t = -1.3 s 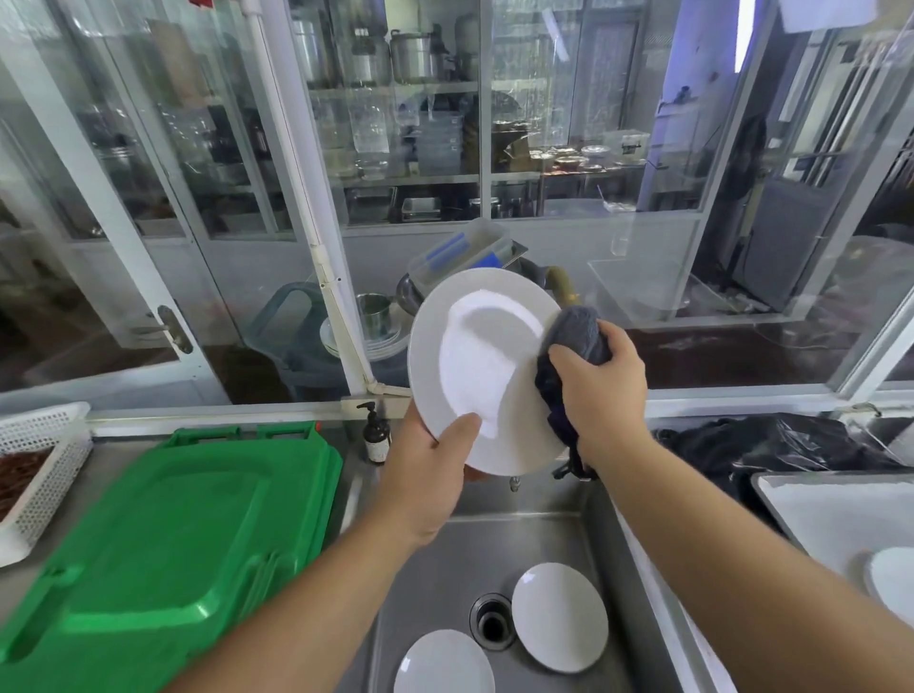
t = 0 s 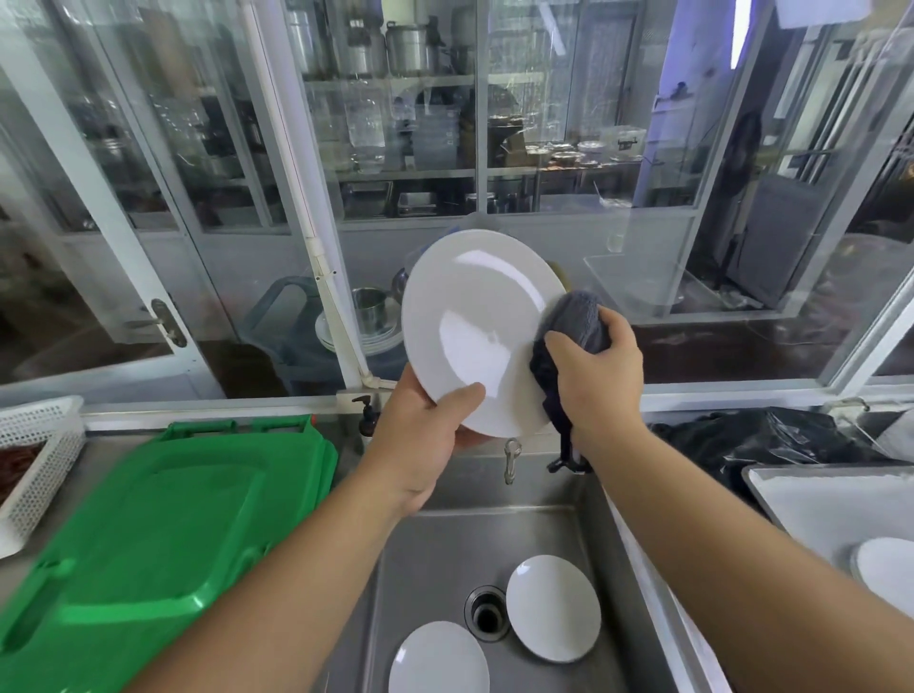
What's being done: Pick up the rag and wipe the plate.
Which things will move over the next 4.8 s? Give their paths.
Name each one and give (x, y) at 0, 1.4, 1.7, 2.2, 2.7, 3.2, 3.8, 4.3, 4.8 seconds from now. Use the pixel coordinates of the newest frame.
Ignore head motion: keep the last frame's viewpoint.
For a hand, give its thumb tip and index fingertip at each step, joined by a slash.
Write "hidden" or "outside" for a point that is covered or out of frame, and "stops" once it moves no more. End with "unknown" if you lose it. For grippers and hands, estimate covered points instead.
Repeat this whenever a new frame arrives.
white round plate: (486, 333) (480, 354) (468, 347) (498, 401) (480, 360) (485, 374) (506, 381) (514, 379) (492, 390)
dark grey rag: (566, 347) (536, 281) (547, 361) (557, 335) (547, 386) (529, 396) (557, 420) (576, 440) (570, 455)
left hand: (480, 389)/(466, 347) (445, 393)/(455, 357) (457, 401)/(444, 350) (427, 403)/(446, 391) (447, 392)/(453, 369) (454, 403)/(467, 374) (462, 443)/(485, 377) (417, 370)/(415, 367) (440, 402)/(448, 391)
right hand: (556, 335)/(587, 305) (519, 316)/(526, 284) (534, 352)/(550, 325) (546, 344)/(555, 294) (531, 375)/(571, 348) (516, 375)/(529, 369) (542, 348)/(514, 355) (573, 363)/(539, 349) (559, 371)/(530, 374)

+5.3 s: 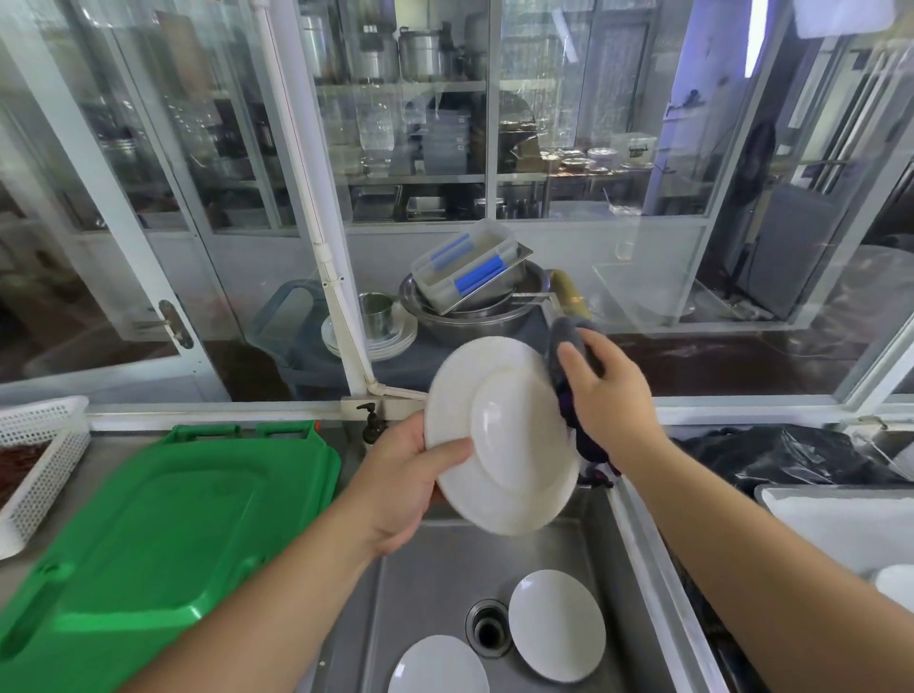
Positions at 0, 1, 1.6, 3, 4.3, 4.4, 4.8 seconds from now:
white round plate: (503, 434) (492, 420) (516, 455) (483, 385) (474, 372) (474, 375) (487, 406)
dark grey rag: (571, 374) (563, 387) (555, 355) (575, 403) (549, 425) (554, 422) (581, 383)
left hand: (467, 450)/(475, 421) (480, 451)/(484, 414) (482, 438)/(489, 427) (470, 400)/(472, 372) (486, 414)/(467, 368) (485, 423)/(471, 367) (435, 405)/(447, 375)
right hand: (563, 342)/(557, 334) (547, 336)/(544, 338) (521, 332)/(527, 314) (559, 351)/(557, 356) (544, 385)/(544, 384) (546, 380)/(546, 379) (567, 352)/(579, 336)

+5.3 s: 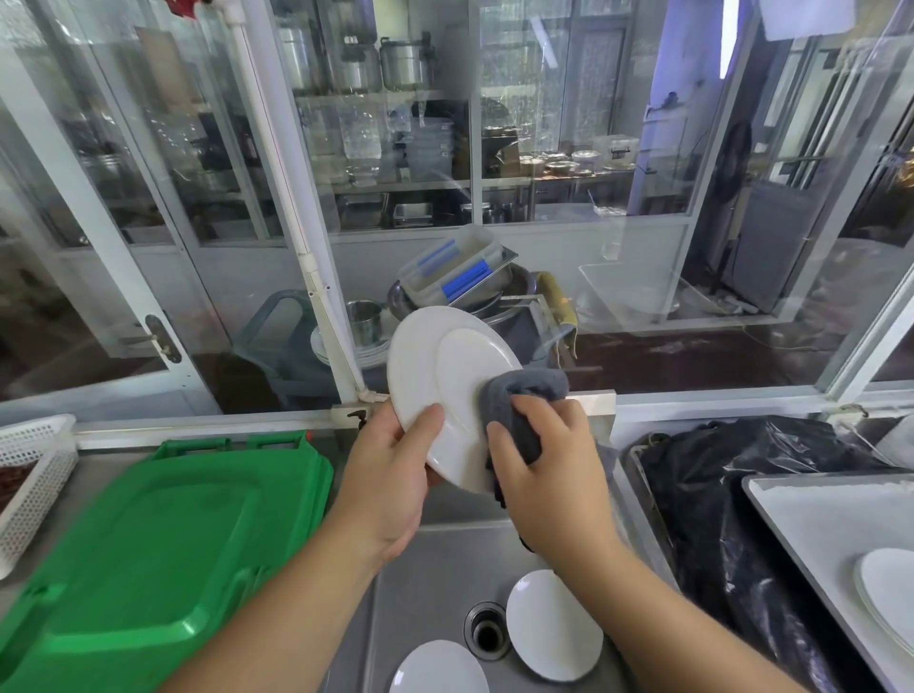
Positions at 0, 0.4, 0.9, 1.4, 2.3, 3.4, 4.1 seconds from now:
white round plate: (457, 400) (478, 412) (441, 397) (493, 425) (442, 351) (510, 423) (562, 475)
dark grey rag: (517, 407) (503, 346) (504, 402) (491, 309) (510, 481) (581, 489) (655, 562)
left hand: (436, 411)/(447, 389) (454, 423)/(463, 401) (427, 408)/(429, 382) (470, 435)/(484, 408) (438, 402)/(447, 383) (461, 496)/(513, 447) (461, 461)/(483, 450)
right hand: (496, 424)/(502, 406) (489, 369)/(496, 342) (494, 422)/(491, 398) (476, 312)/(476, 309) (501, 435)/(488, 455) (586, 379)/(529, 397) (653, 436)/(593, 441)

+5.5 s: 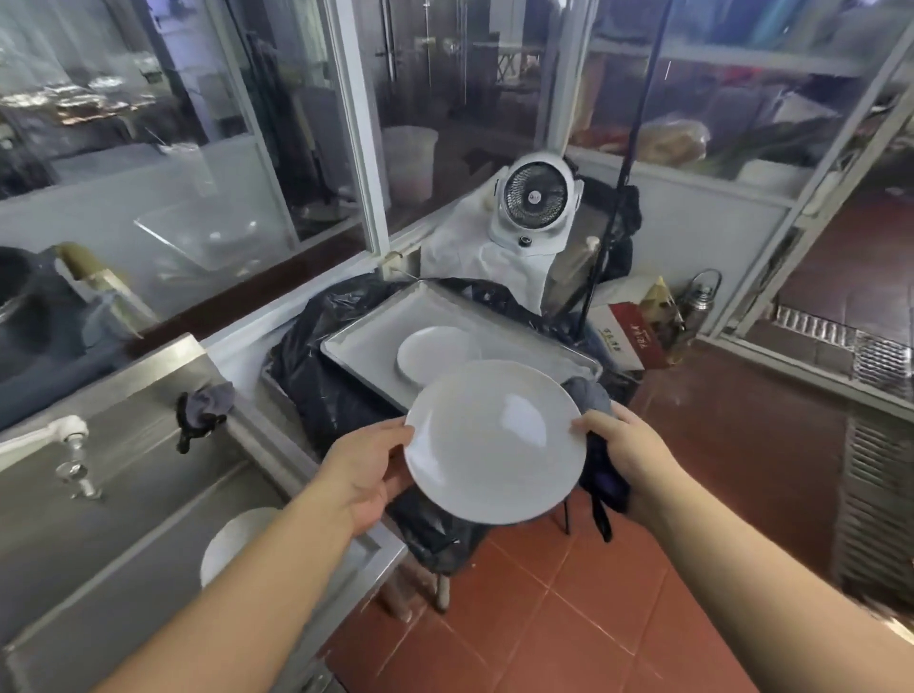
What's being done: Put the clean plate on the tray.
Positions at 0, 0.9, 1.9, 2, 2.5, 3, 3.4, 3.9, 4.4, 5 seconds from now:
white round plate: (496, 442) (528, 363) (453, 367) (449, 368) (439, 367) (438, 367) (438, 372) (436, 370) (429, 367) (429, 367)
dark grey rag: (596, 446) (601, 325) (479, 313) (474, 315) (460, 312) (457, 318) (457, 321) (476, 307) (464, 306) (407, 401)
left hand: (416, 435)/(425, 421) (477, 347)/(485, 335) (422, 375)/(430, 350) (419, 374)/(428, 354) (408, 373)/(416, 372) (406, 371)/(415, 359) (405, 369)/(418, 368) (407, 371)/(413, 373) (422, 368)/(399, 372) (407, 500)/(385, 504)
right hand: (570, 428)/(569, 418) (585, 331)/(590, 310) (479, 322)/(471, 314) (475, 324)/(466, 315) (464, 324)/(454, 311) (462, 327)/(450, 316) (462, 328)/(451, 321) (477, 316)/(471, 306) (473, 314)/(461, 310) (414, 414)/(387, 400)

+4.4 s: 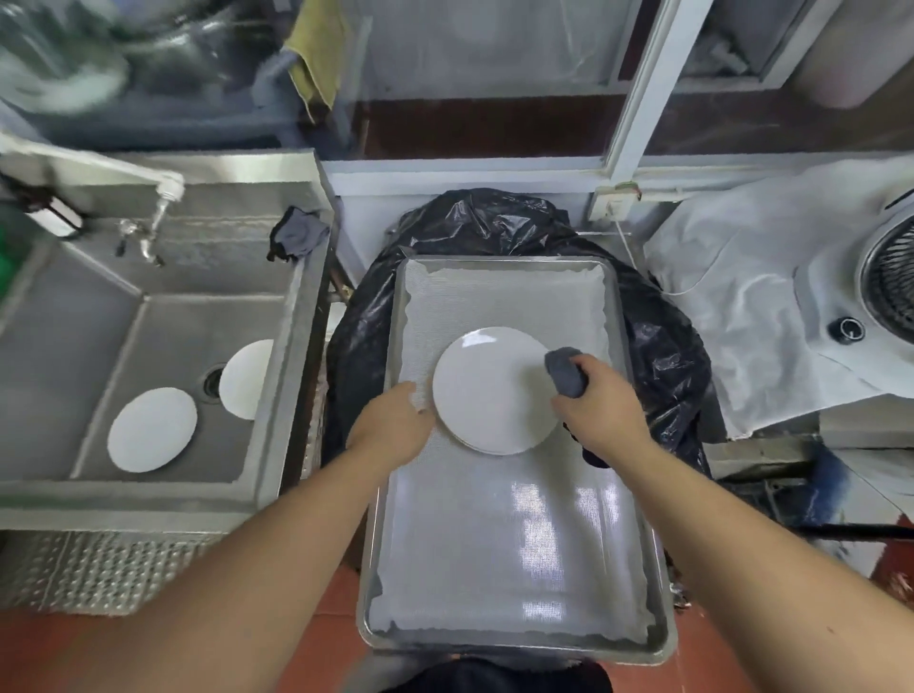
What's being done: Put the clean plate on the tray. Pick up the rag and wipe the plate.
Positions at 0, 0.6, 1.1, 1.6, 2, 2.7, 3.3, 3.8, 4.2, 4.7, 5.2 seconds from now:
dark grey rag: (567, 376) (295, 462) outside outside outside (105, 395) (175, 423) (200, 430) (192, 428) (173, 419) (80, 388)
white round plate: (151, 429) (151, 429) (151, 429) (151, 429) (151, 429) (151, 429) (151, 429) (175, 436) (170, 432) (135, 419) (59, 383)
left hand: (425, 405)/(413, 378) (164, 576)/(175, 540) outside outside outside outside (76, 432)/(91, 436) (113, 438)/(118, 441) (115, 436)/(123, 435) (86, 420)/(101, 410) outside/(10, 375)
right hand: (565, 400)/(560, 376) (275, 490)/(286, 434) outside outside outside (89, 409)/(113, 393) (164, 433)/(176, 430) (187, 438)/(204, 429) (183, 437)/(193, 428) (157, 423)/(183, 412) (72, 373)/(89, 377)

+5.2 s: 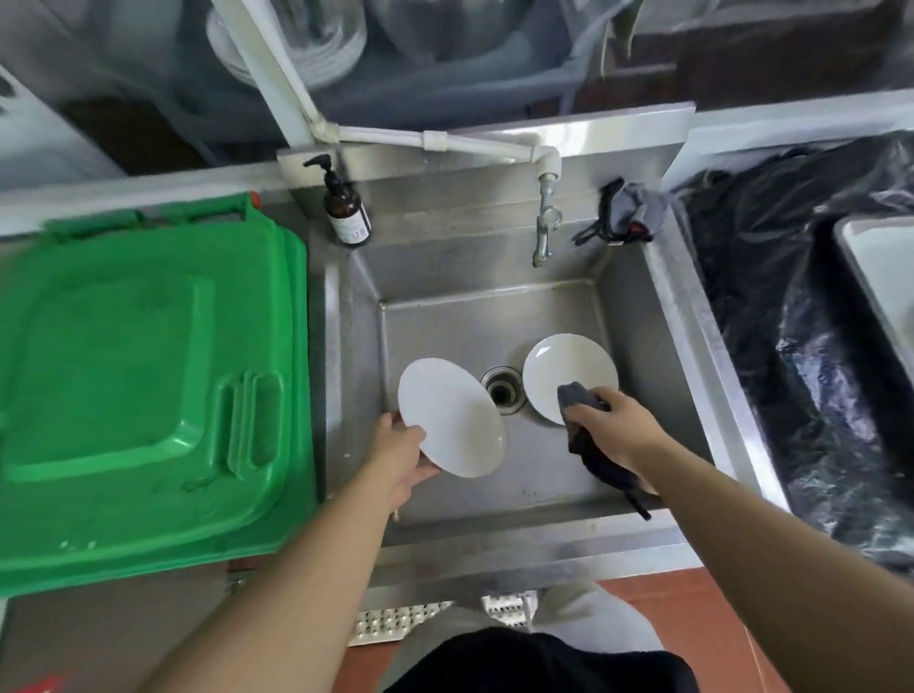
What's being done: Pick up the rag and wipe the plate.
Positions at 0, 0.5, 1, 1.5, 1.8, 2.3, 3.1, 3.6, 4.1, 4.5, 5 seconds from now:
dark grey rag: (583, 421) (634, 350) (694, 22) (609, 143) outside outside outside outside outside outside outside
white round plate: (451, 417) (501, 354) (603, 227) (589, 95) (666, 136) outside outside outside (578, 96) outside (580, 15)
left hand: (423, 439)/(414, 417) (467, 399)/(443, 361) (533, 301)/(530, 223) (506, 215)/(523, 95) (545, 249)/(577, 98) (385, 47)/outside (483, 95)/outside (530, 134)/outside outside outside (567, 69)/outside
right hand: (571, 406)/(575, 407) (615, 332)/(608, 318) (675, 145)/(655, 61) (603, 255)/(558, 185) outside outside outside outside outside outside outside

